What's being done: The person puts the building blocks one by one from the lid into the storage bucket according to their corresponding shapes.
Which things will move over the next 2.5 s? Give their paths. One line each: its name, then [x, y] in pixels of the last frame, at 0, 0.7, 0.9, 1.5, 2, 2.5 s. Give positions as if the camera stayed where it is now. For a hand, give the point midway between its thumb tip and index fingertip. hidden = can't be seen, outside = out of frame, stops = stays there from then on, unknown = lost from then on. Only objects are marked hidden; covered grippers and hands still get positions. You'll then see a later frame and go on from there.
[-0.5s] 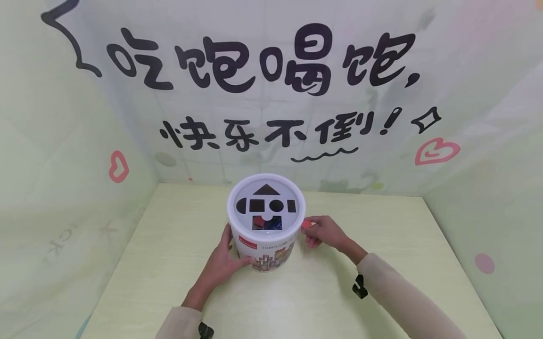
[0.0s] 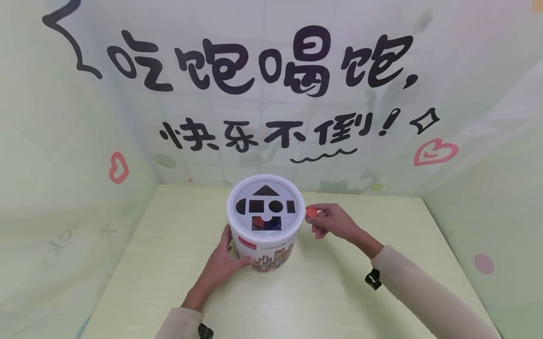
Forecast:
orange-red cylinder block: [311, 214] [314, 201] [313, 199] [294, 199] [285, 199] [278, 201]
right hand: [297, 217] [299, 204] [298, 202] [280, 203] [271, 204] [265, 207]

